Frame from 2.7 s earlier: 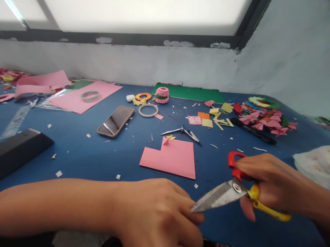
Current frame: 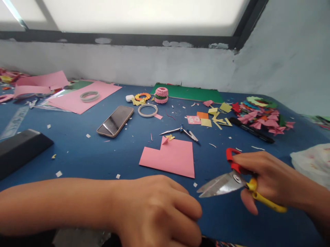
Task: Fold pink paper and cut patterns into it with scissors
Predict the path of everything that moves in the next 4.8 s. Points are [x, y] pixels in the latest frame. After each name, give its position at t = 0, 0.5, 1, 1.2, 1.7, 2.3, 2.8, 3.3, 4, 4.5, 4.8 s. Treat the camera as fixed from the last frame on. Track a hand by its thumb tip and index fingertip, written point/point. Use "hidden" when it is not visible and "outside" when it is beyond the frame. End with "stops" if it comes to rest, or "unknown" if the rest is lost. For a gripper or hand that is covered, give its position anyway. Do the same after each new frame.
scissors with red and yellow handles: [238, 180] [236, 185] [235, 185] [235, 184] [238, 176] [230, 184] [229, 186] [229, 185] [234, 180] stops
left hand: outside outside outside outside outside outside outside outside outside/[158, 238] outside/[164, 241] outside/[162, 242]
right hand: [237, 189]/[257, 180] [232, 198]/[255, 185] [230, 192]/[254, 187] [233, 184]/[254, 186] [240, 182]/[256, 180] [231, 201]/[248, 194] [231, 194]/[247, 202] [243, 187]/[247, 200] [231, 189]/[251, 186] [222, 191]/[251, 178] [223, 184]/[249, 179]

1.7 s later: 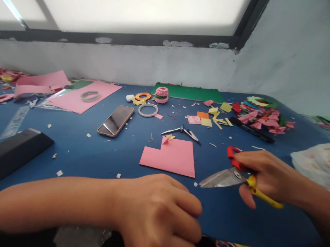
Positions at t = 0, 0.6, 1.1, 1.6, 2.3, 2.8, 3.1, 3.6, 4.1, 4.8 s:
scissors with red and yellow handles: [238, 176] [230, 183] [229, 185] [229, 185] [234, 179] [234, 179] [234, 181] stops
left hand: outside outside/[154, 246] outside/[154, 246] outside/[155, 246] outside/[158, 237] outside/[164, 240] outside/[162, 241] outside/[160, 239] stops
right hand: [240, 181]/[256, 179] [231, 200]/[248, 194] [231, 194]/[247, 201] [243, 186]/[247, 199] [232, 188]/[251, 185] [222, 190]/[251, 178] [223, 183]/[249, 178] [226, 178]/[245, 178] [225, 180]/[244, 181] [223, 180]/[245, 181]

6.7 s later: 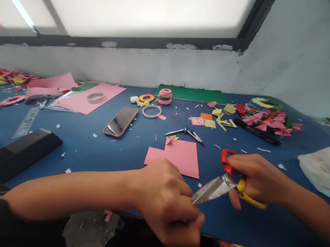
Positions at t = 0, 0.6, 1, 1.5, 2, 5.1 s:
left hand: [199, 214]/[173, 216] [193, 204]/[171, 204] [193, 205]/[169, 203] [199, 219]/[170, 210] [197, 222]/[173, 218] unknown
right hand: [220, 190]/[243, 180] [219, 195]/[242, 182] [219, 185]/[240, 181] [219, 194]/[245, 182] [219, 189]/[244, 180] [241, 191]/[245, 205]

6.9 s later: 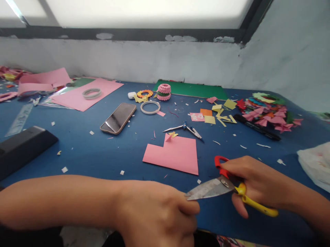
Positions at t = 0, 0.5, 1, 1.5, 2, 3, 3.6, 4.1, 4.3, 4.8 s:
scissors with red and yellow handles: [226, 185] [227, 181] [231, 182] [230, 182] [230, 182] [229, 183] [229, 185] [229, 185] [229, 185] [233, 177]
right hand: [238, 189]/[245, 204] [236, 186]/[246, 198] [229, 193]/[248, 182] [231, 197]/[248, 191] [241, 184]/[246, 194] [236, 200]/[248, 203] [236, 204]/[252, 213] [239, 192]/[251, 210] [242, 191]/[250, 204] [242, 190]/[251, 200]

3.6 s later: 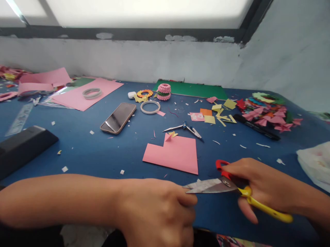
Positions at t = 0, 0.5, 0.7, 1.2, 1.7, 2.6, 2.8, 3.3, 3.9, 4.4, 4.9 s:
scissors with red and yellow handles: [229, 185] [228, 184] [228, 184] [233, 176] [230, 179] [231, 179] [230, 178] [225, 162] [237, 167] [233, 170] [225, 167]
left hand: outside/[160, 245] outside/[155, 243] outside/[155, 243] outside/[157, 244] outside/[155, 246] outside/[160, 242] outside/[162, 241] [182, 191]/[165, 191] [186, 186]/[182, 198] [181, 205]/[170, 199] [186, 194]/[175, 196]
right hand: [236, 203]/[251, 211] [239, 192]/[251, 209] [242, 190]/[249, 203] [242, 189]/[250, 199] [236, 196]/[247, 199] [239, 186]/[248, 202] [241, 185]/[249, 198] [224, 173]/[241, 175] [220, 175]/[253, 169] [220, 177]/[248, 171] [214, 177]/[242, 172]

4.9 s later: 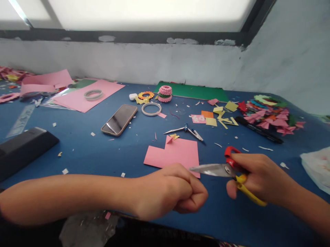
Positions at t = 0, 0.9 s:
scissors with red and yellow handles: [228, 171] [216, 121]
left hand: [190, 200]/[179, 202] [200, 177]/[193, 137]
right hand: [217, 181]/[245, 176] [206, 136]/[209, 141]

